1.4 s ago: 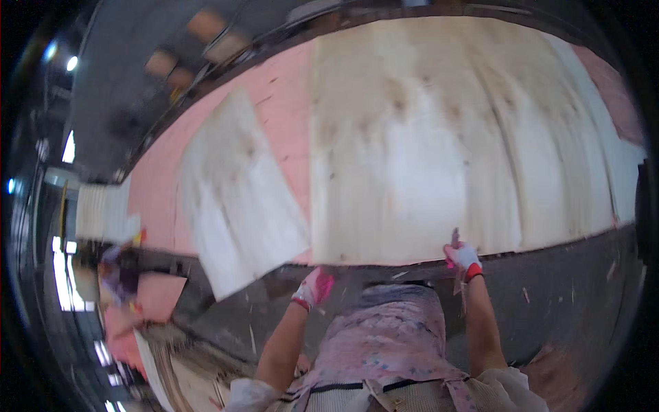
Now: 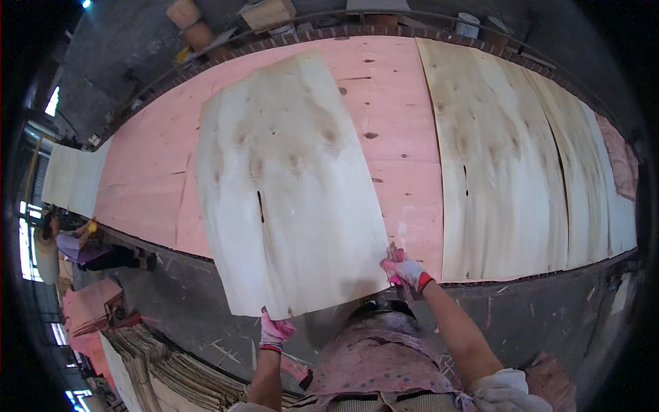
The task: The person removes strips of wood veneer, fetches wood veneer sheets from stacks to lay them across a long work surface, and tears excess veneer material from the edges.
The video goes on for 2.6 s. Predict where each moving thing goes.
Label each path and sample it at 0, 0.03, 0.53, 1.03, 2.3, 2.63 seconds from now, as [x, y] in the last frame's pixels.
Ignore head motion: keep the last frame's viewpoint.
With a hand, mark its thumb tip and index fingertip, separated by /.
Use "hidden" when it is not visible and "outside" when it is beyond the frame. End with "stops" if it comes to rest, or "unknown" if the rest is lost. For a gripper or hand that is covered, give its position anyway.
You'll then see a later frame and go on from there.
pale wood veneer sheet: [288, 185] [292, 184] [295, 198] [304, 208] [318, 89] [348, 166]
slim metal knife: [399, 271] [400, 269] [419, 258] [453, 234] [481, 164] [445, 269]
left hand: [267, 304]/[281, 301] [268, 304]/[281, 301] [251, 307]/[266, 301] [185, 306]/[194, 282] [197, 146]/[176, 120] [268, 279]/[273, 275]
right hand: [387, 263]/[393, 260] [385, 264]/[391, 261] [401, 256]/[406, 256] [436, 217]/[432, 224] [469, 131]/[465, 137] [431, 253]/[433, 255]

